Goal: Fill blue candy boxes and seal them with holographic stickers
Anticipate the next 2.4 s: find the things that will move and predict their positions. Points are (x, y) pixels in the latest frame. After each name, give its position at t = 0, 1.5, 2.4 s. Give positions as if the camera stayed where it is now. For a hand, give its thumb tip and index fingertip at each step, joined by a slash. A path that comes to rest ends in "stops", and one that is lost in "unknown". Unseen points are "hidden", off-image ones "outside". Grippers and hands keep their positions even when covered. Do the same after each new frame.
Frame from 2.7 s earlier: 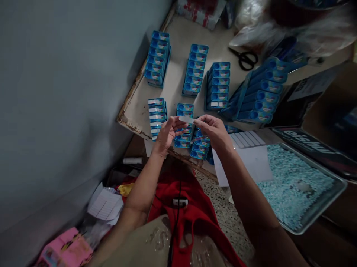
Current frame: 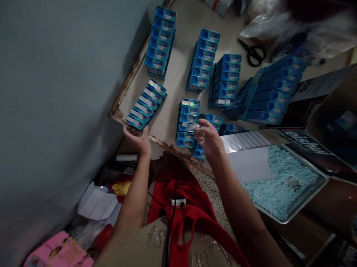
white holographic sticker sheet: (247, 156) (247, 156) (241, 150)
holographic sticker: (192, 127) (186, 109) (203, 103)
left hand: (150, 126)/(137, 122) (183, 106)/(179, 108) (242, 120)/(242, 118)
right hand: (197, 129)/(200, 121) (192, 109)/(196, 105) (267, 135)/(265, 139)

